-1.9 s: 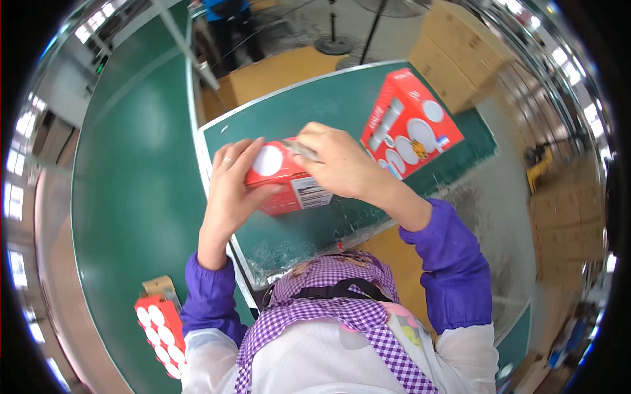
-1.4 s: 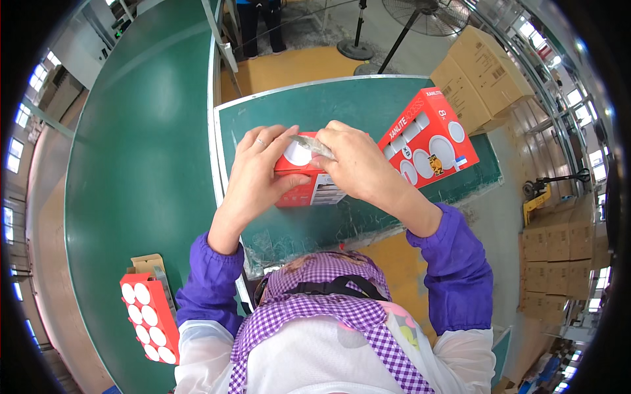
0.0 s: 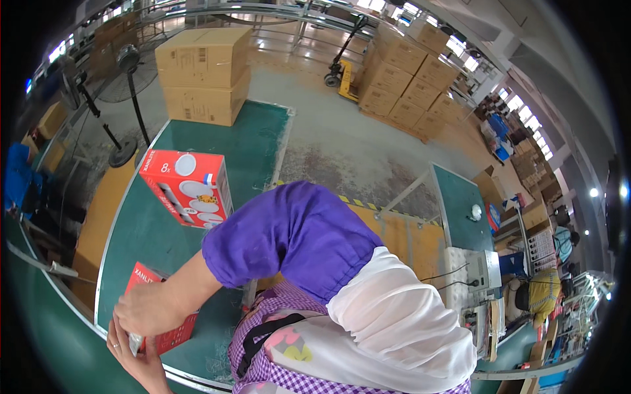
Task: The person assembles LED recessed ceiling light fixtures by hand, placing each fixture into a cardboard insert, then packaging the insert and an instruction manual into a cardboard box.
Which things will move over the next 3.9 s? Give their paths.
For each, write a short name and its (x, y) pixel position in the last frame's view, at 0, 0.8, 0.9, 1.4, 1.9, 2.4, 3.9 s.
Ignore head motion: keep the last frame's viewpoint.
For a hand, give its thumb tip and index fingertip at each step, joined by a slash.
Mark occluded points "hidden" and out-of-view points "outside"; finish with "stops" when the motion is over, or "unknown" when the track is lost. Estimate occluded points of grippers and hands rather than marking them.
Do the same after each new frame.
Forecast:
red Xanlite cardboard box: (161, 310) (148, 295) (144, 311) (149, 309) (148, 306) (145, 305) (147, 310)
small metal blade knife: (135, 342) (181, 333) (184, 337) (187, 332) (189, 335) (180, 326) (197, 327)
left hand: (146, 334)/(115, 316) (144, 329)/(123, 304) (142, 334)/(122, 310) (143, 336)/(126, 306) (143, 333)/(128, 295) (140, 330)/(125, 292) (155, 341)/(112, 294)
right hand: (144, 329)/(138, 318) (174, 321)/(163, 319) (172, 321)/(162, 321) (175, 319)/(162, 321) (175, 320)/(166, 320) (170, 312)/(160, 311) (185, 315)/(175, 315)

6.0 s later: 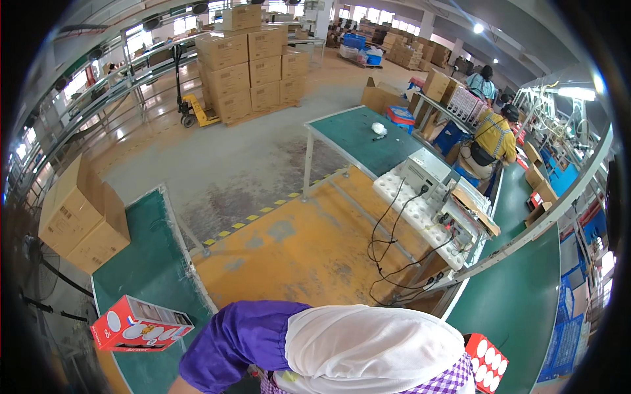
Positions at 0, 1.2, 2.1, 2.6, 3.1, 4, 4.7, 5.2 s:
small metal blade knife: hidden outside outside outside outside outside (185, 344) (217, 328)
cardboard insert with eight LED lights: hidden outside outside outside outside outside (218, 378) (228, 361)
right hand: outside outside outside outside outside outside (193, 356)/(195, 345) (222, 343)/(224, 337)

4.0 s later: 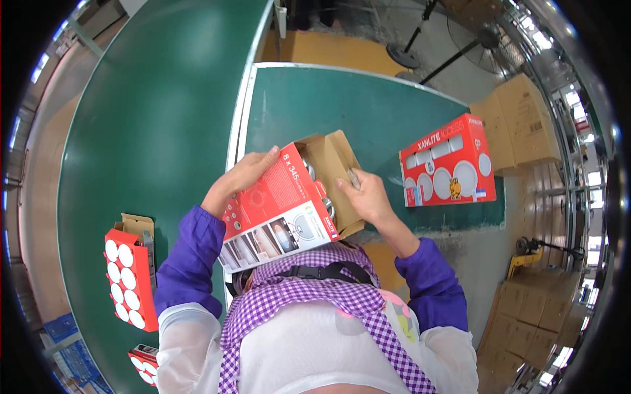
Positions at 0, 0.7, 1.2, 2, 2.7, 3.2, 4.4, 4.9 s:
red Xanlite cardboard box: (276, 209) (272, 198) (275, 164) (254, 112) (263, 95) (254, 103) (264, 121) (264, 121)
small metal blade knife: (353, 179) (403, 187) (392, 220) (375, 206) (393, 242) (397, 250) (389, 259) (393, 258)
cardboard insert with eight LED lights: (323, 182) (353, 187) (355, 201) (326, 173) (346, 184) (356, 193) (365, 202) (362, 193)
white paper instruction manual: hidden (325, 183) (335, 191) (293, 150) (326, 161) (342, 175) (347, 158) (226, 116)
left hand: (278, 147)/(275, 165) (279, 155)/(268, 162) (223, 186)/(225, 198) (233, 121)/(242, 119) (245, 99)/(250, 103) (230, 107)/(234, 112) (335, 161)/(337, 160) (218, 130)/(210, 133)
right hand: (338, 180)/(346, 178) (388, 185)/(396, 196) (377, 216)/(379, 220) (355, 205)/(356, 196) (375, 239)/(380, 230) (384, 245)/(386, 240) (385, 244)/(383, 244) (389, 244)/(387, 244)

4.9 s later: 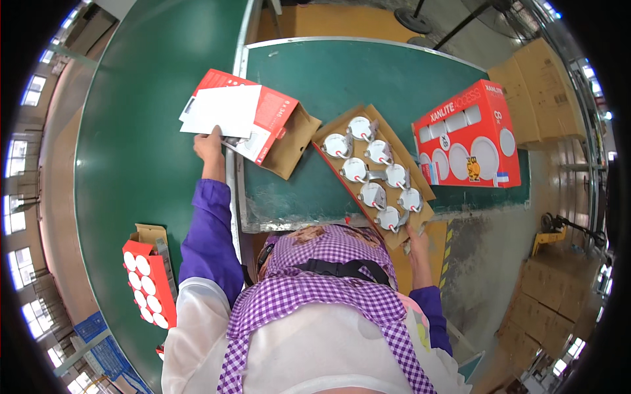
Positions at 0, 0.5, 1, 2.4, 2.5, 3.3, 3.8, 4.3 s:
red Xanlite cardboard box: (251, 118) (269, 100) (265, 93) (255, 157) (250, 157) stops
small metal blade knife: (412, 240) (410, 242) (408, 240) (358, 232) (355, 232) (397, 161) (393, 151) (393, 151)
cardboard insert with eight LED lights: (375, 174) (377, 174) (379, 163) (321, 163) (319, 163) (323, 157) stops
white paper instruction manual: (222, 110) (249, 98) (248, 92) (236, 168) (234, 168) (238, 160) stops
left hand: (216, 127)/(209, 130) (242, 111)/(223, 104) (254, 104)/(242, 112) (227, 186)/(222, 176) (224, 184)/(219, 173) (247, 180)/(234, 165) (313, 170)/(310, 151) (320, 180)/(311, 157)
right hand: (408, 225)/(406, 225) (405, 229)/(404, 228) (401, 225)/(402, 217) (344, 231)/(340, 234) (339, 233)/(335, 238) (395, 169)/(402, 156) (338, 130)/(337, 130) (310, 137)/(310, 138)

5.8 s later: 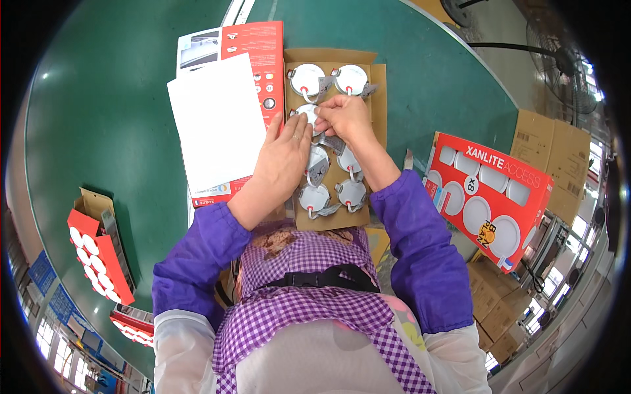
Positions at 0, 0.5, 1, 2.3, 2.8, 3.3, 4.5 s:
left hand: (301, 148)/(307, 124) (310, 112)/(321, 86) (333, 111)/(349, 87) stops
right hand: (315, 108)/(318, 111) (373, 71)/(371, 73) (361, 73)/(359, 69) (354, 73)/(354, 73) (352, 75)/(354, 75) (352, 75)/(355, 76) (350, 72)/(351, 73)

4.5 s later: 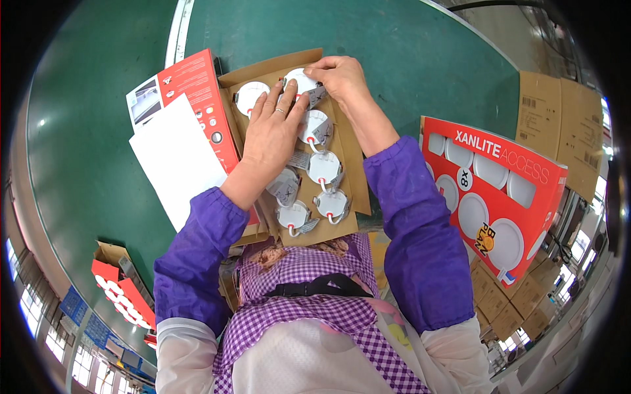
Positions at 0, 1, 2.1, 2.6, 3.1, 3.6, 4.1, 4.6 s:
left hand: (298, 124)/(305, 95) (306, 130)/(307, 94) (305, 130)/(309, 95) (305, 126)/(311, 93) (311, 206)/(321, 182) (312, 209)/(321, 181) (293, 215)/(298, 194) (291, 215)/(299, 196)
right hand: (306, 72)/(309, 72) (318, 74)/(317, 66) (325, 114)/(327, 108) (332, 113)/(334, 109) (334, 150)/(336, 141) (331, 149)/(333, 142) (333, 147)/(335, 139) (357, 166)/(359, 159)

